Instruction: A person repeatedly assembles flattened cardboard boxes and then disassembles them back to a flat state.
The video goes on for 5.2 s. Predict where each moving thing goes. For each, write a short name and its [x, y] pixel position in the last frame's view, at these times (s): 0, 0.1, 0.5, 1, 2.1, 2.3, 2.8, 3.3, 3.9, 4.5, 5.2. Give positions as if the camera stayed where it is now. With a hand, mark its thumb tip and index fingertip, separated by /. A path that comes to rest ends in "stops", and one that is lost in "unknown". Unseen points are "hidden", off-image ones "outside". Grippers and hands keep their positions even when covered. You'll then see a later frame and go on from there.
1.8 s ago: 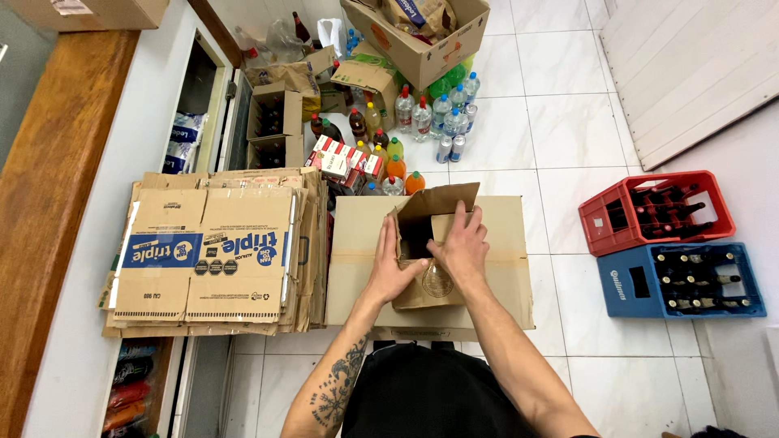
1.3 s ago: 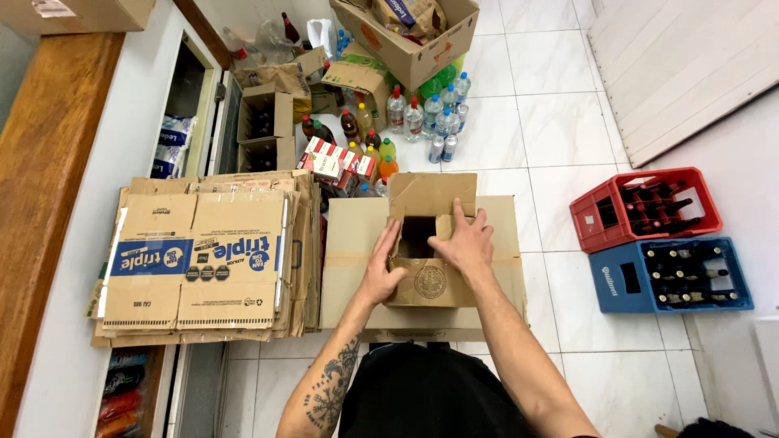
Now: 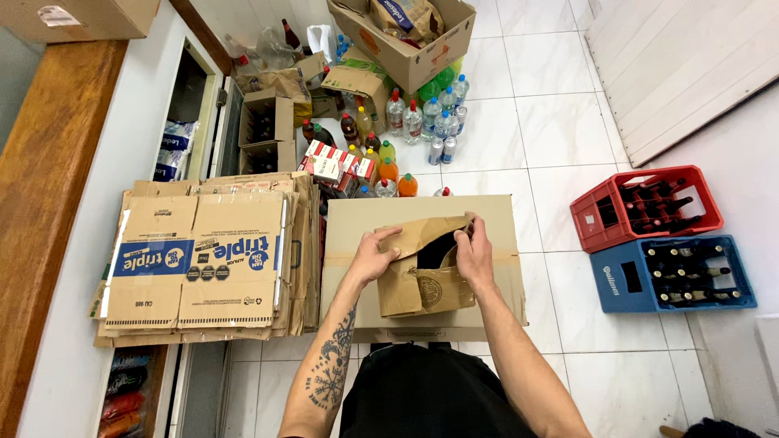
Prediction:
small brown cardboard box with round stamp: [425, 264] [424, 264] [422, 263] [422, 266] [419, 271] [407, 275] [287, 371] outside outside outside outside
left hand: [399, 250]/[399, 227] [403, 255]/[409, 233] [399, 259]/[439, 242] [402, 258]/[419, 245] [408, 309]/[373, 281] [400, 318]/[357, 291] outside/[235, 408] outside outside outside outside
right hand: [456, 233]/[464, 215] [456, 233]/[465, 213] [456, 234]/[464, 213] [418, 247]/[445, 219] [452, 251]/[454, 241] [442, 254]/[437, 233] [353, 307]/[311, 278] outside outside outside outside

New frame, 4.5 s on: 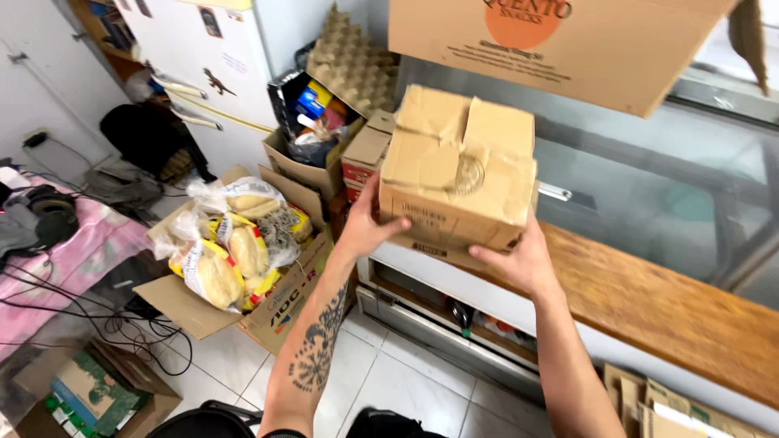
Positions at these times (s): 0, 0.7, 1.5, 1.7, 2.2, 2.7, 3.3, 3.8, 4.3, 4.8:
small brown cardboard box with round stamp: [459, 174] [393, 96] [388, 102] [388, 102] [388, 102] hidden hidden hidden hidden hidden
left hand: [417, 226]/[388, 166] [365, 119]/[347, 86] [363, 158]/[345, 137] [368, 180]/[354, 174] [472, 307]/[462, 294] outside outside outside/[711, 426] outside outside
right hand: [470, 256]/[506, 204] [407, 142]/[453, 99] [414, 175]/[453, 145] [426, 198]/[462, 174] [513, 366]/[551, 351] outside outside outside outside outside

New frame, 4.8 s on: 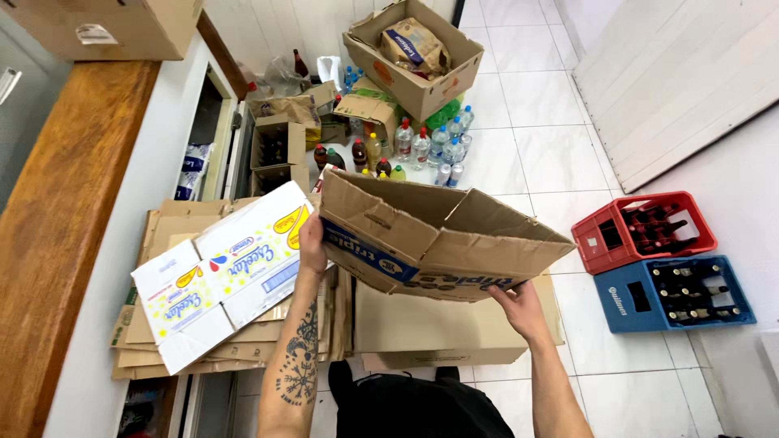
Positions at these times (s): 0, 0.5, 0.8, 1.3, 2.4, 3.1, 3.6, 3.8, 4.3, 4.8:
brown cardboard box with blue Triple logo: [432, 241] [479, 266] [477, 267] [470, 266] [482, 271] [494, 279] [494, 279] [490, 278] [486, 282] [490, 256]
left hand: [318, 214]/[335, 220] [402, 234]/[404, 228] [392, 226]/[413, 212] [408, 250]/[431, 230] [447, 233]/[451, 222] [460, 247]/[456, 245] [452, 262]/[450, 262] [460, 270]/[455, 262] [451, 260]/[423, 252] [439, 245]/[429, 235]
right hand: [490, 289]/[501, 266] [528, 316]/[543, 292] [518, 318]/[535, 298] [515, 312]/[528, 286] [499, 277]/[513, 271] [538, 260]/[541, 253] [560, 256]/[561, 261] [519, 262]/[534, 264] [509, 272]/[536, 263] [542, 259]/[549, 252]

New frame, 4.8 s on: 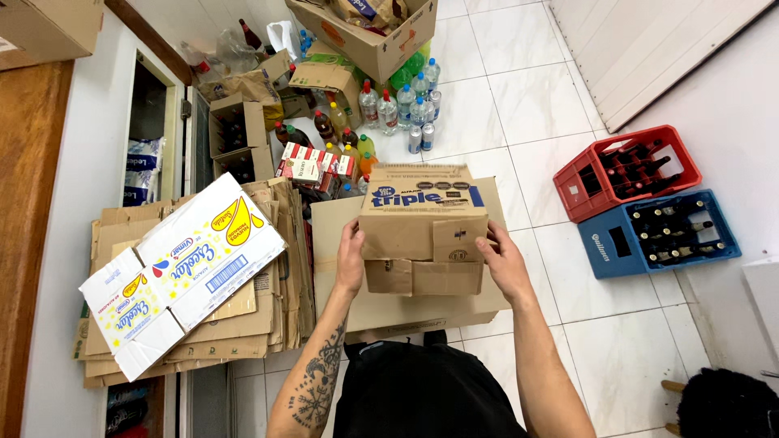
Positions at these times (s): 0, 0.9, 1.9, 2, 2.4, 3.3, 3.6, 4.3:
brown cardboard box with blue Triple logo: [424, 234] [427, 258] [427, 256] [428, 253] [434, 259] [432, 263] stops
left hand: [367, 230]/[364, 217] [387, 259]/[375, 238] [417, 263]/[394, 223] [422, 266]/[402, 227] [425, 242]/[396, 204] [411, 262]/[412, 254] [419, 261]/[434, 254] [439, 291]/[433, 271]
right hand: [472, 233]/[487, 222] [456, 306]/[476, 259] [430, 251]/[460, 228] [430, 250]/[462, 223] [464, 237]/[475, 227] [460, 247]/[478, 233] [444, 256]/[466, 233] [456, 254]/[457, 242]

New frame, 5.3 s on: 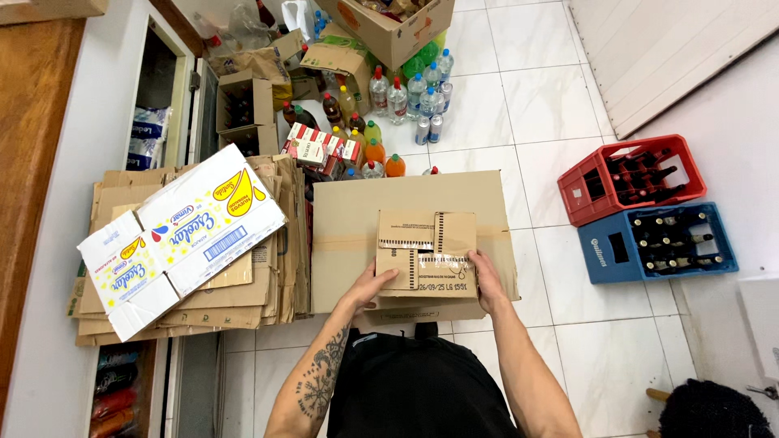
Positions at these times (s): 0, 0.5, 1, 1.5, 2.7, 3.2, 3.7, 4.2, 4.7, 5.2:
brown cardboard box with blue Triple logo: [426, 255] [406, 222] [330, 255] [183, 382] outside outside hidden hidden hidden hidden
left hand: [402, 266]/[378, 256] [357, 251]/[347, 237] [290, 334]/[276, 299] outside outside outside unknown
right hand: [466, 248]/[470, 247] [452, 231]/[457, 212] [396, 245]/[382, 211] [253, 359]/[226, 315] outside outside unknown

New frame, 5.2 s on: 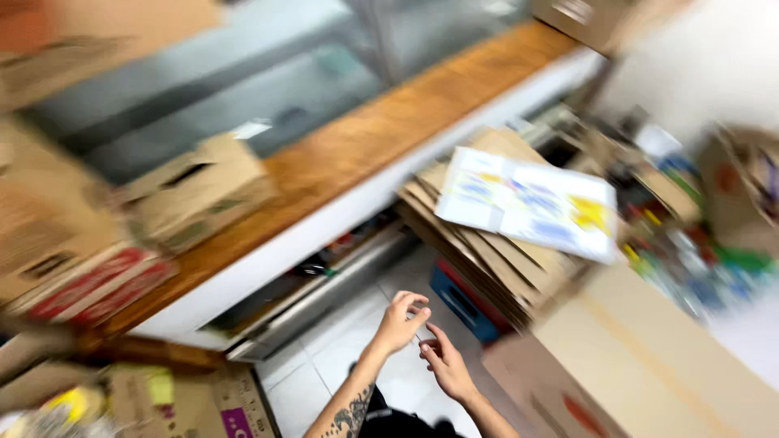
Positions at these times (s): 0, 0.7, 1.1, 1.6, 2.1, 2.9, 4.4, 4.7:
white Escolar cardboard box: [526, 203] [526, 203] [526, 203] [522, 196] [541, 205] [687, 340] [729, 387] [728, 391]
left hand: [427, 310]/[428, 303] [533, 346]/[533, 333] [490, 233]/[485, 224] [463, 184]/[445, 182] [466, 169]/[470, 172] [637, 267]/[648, 273] [697, 318]/[711, 305] [706, 338]/[711, 301]
right hand: [425, 346]/[427, 326] [573, 389]/[574, 375] [610, 269]/[608, 262] [584, 230]/[600, 224] [608, 241]/[621, 246] [720, 414]/[749, 414] [772, 433]/outside [757, 411]/outside

